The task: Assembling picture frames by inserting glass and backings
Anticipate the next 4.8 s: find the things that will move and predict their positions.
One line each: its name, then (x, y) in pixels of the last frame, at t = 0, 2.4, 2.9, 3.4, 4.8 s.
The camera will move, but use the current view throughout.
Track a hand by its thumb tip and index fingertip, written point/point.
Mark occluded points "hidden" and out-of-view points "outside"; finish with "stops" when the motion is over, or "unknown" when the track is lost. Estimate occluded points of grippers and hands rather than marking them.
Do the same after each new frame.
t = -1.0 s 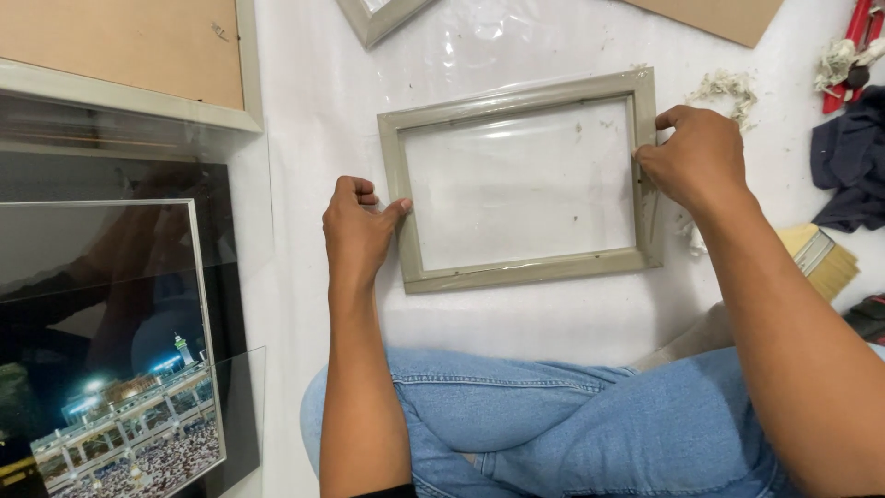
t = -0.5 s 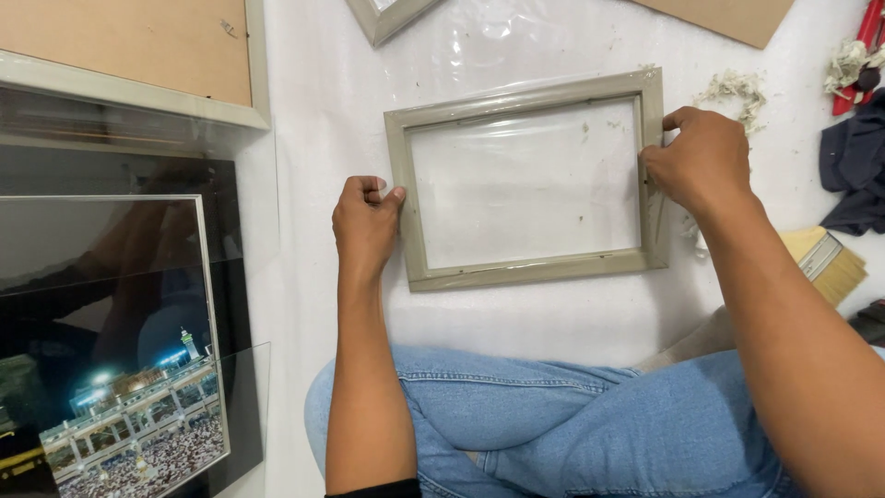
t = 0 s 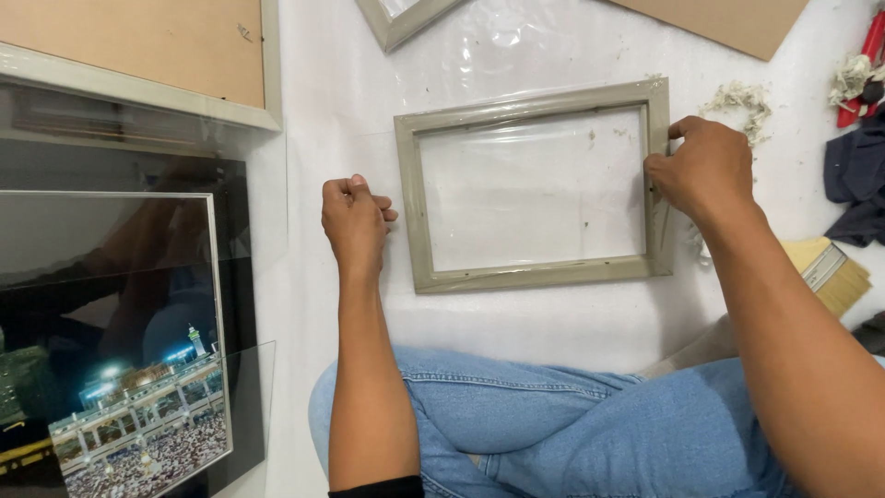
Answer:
clear glass pane: (491, 201) (202, 422) (199, 396) stops
clear glass pane: (212, 173) (212, 173) (212, 173) (212, 173) (148, 183)
left hand: (354, 180)/(364, 186) outside outside outside (102, 258)/(124, 221)

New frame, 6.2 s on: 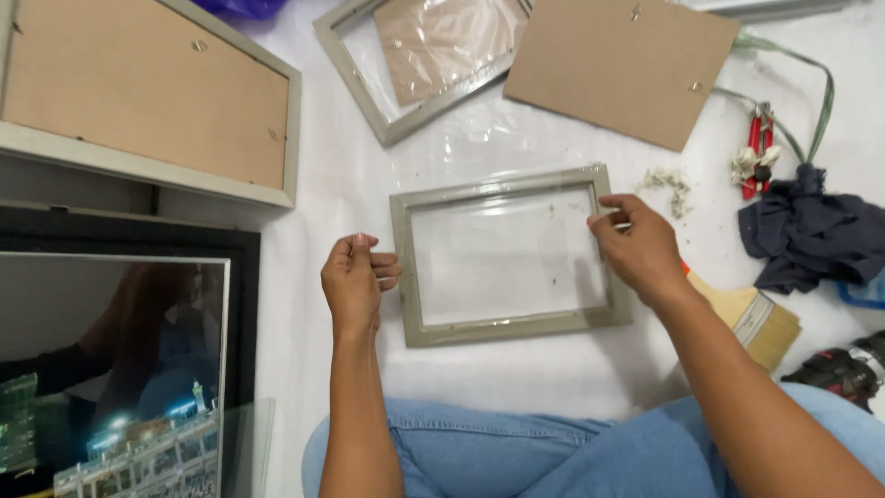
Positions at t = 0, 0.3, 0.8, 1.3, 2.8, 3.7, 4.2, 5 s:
clear glass pane: (477, 263) (486, 265) (489, 264) (490, 262) (430, 264) (488, 270) (486, 266) (498, 258)
left hand: (356, 240)/(373, 245) (362, 246)/(378, 250) (366, 251)/(382, 255) (367, 255)/(382, 258) (346, 256)/(361, 263) (357, 258)/(372, 263) (356, 258)/(370, 261) (377, 259)/(378, 259)
right hand: (592, 225)/(601, 208) (602, 233)/(611, 222) (595, 234)/(608, 226) (593, 237)/(607, 229) (508, 97)/(512, 109) (595, 224)/(616, 221) (596, 233)/(616, 224) (603, 242)/(612, 221)

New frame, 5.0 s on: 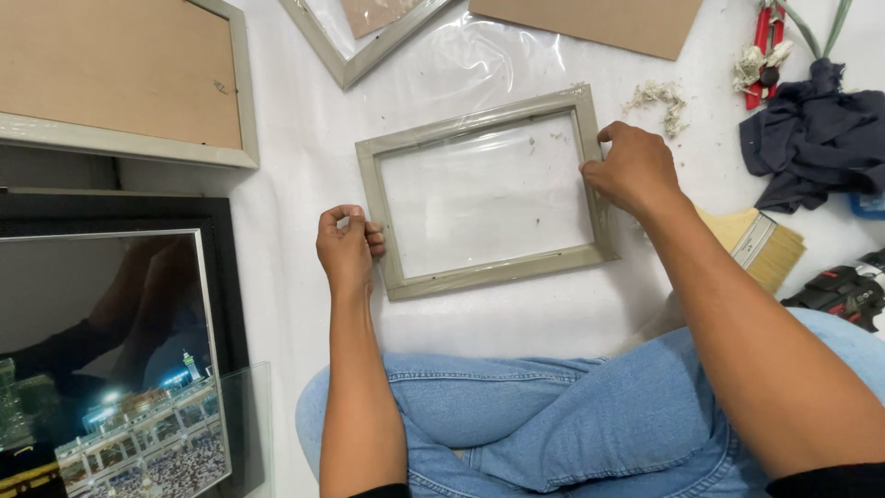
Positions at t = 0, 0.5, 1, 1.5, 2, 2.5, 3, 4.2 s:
left hand: (353, 212)/(354, 211) (353, 219)/(352, 213) (365, 223)/(356, 213) (372, 227)/(360, 221) (380, 235)/(371, 232) (389, 229)/(384, 224) (399, 233)/(391, 228) (391, 231)/(385, 227)

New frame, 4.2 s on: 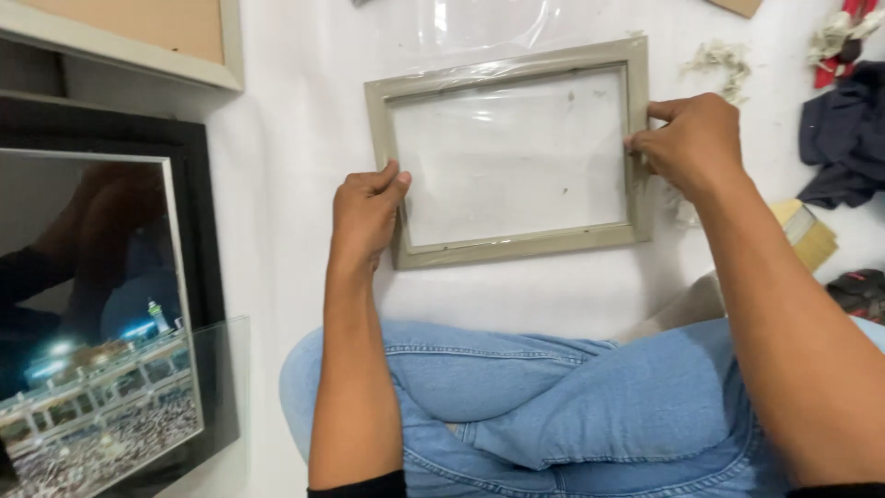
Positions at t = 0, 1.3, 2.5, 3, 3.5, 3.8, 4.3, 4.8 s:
grey-beige picture frame: (512, 155) (515, 164) (480, 177) (491, 173) (533, 165) (518, 164) stops
clear glass pane: (512, 158) (522, 168) (496, 176) (504, 171) (537, 163) (506, 174) (517, 167) (523, 160)
left hand: (406, 179)/(396, 174) (387, 194)/(381, 212) (400, 205)/(386, 201) (414, 202)/(387, 202) (418, 211)/(405, 219) (433, 232)/(416, 250) (425, 236)/(412, 237) (429, 229)/(418, 232)
right hand: (633, 148)/(653, 116) (628, 142)/(666, 99) unknown

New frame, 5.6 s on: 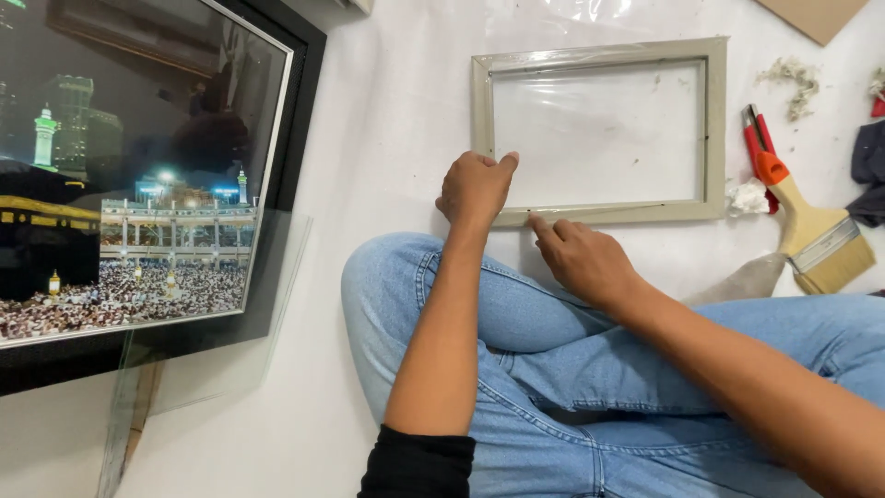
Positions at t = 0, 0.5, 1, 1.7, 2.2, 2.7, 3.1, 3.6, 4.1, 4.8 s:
left hand: (514, 162)/(495, 172) (515, 161)/(502, 170) (515, 158)/(503, 170) (504, 168)/(499, 172) (523, 155)/(499, 167) (524, 160)/(505, 171) (518, 164)/(505, 173) (517, 166)/(503, 175) (506, 174)/(501, 182) (476, 164)/(463, 161)
right hand: (542, 241)/(538, 221) (538, 222)/(537, 213) (537, 219)/(536, 216) (564, 220)/(572, 218) (578, 103)/(582, 98) (555, 61)/(566, 43) (556, 75)/(559, 64) (551, 74)/(559, 68) (538, 53)/(543, 46) (505, 206)/(539, 144)

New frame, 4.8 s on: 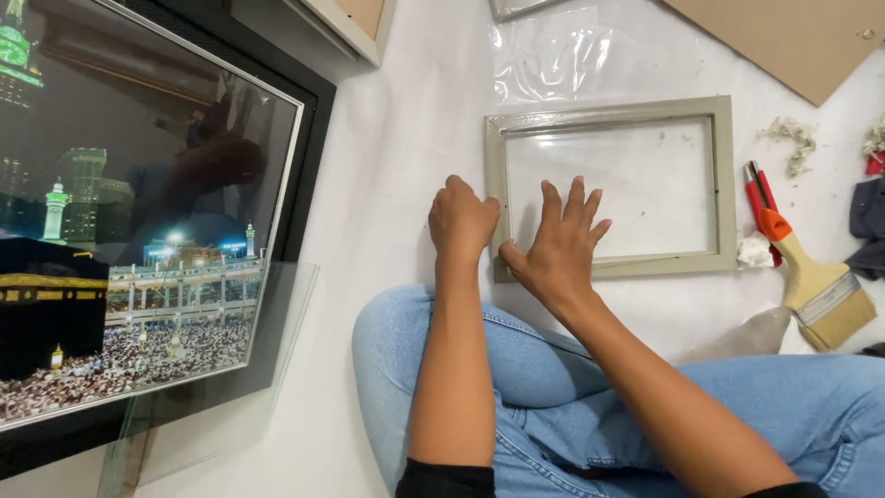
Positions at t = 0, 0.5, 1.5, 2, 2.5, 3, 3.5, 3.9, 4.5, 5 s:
left hand: (484, 204)/(471, 200) (499, 211)/(484, 209) (491, 210)/(480, 210) (489, 217)/(483, 214) (527, 228)/(481, 208) (522, 196)/(487, 221) (516, 203)/(487, 221) (513, 204)/(482, 217) (516, 214)/(479, 218) (525, 221)/(481, 216)
right hand: (513, 246)/(546, 184) (511, 248)/(543, 187) (505, 242)/(534, 198) (539, 248)/(542, 214) (679, 217)/(723, 177) (688, 182)/(734, 177) (670, 186)/(737, 179) (678, 202)/(725, 180) (675, 196)/(719, 184) (679, 209)/(728, 188)

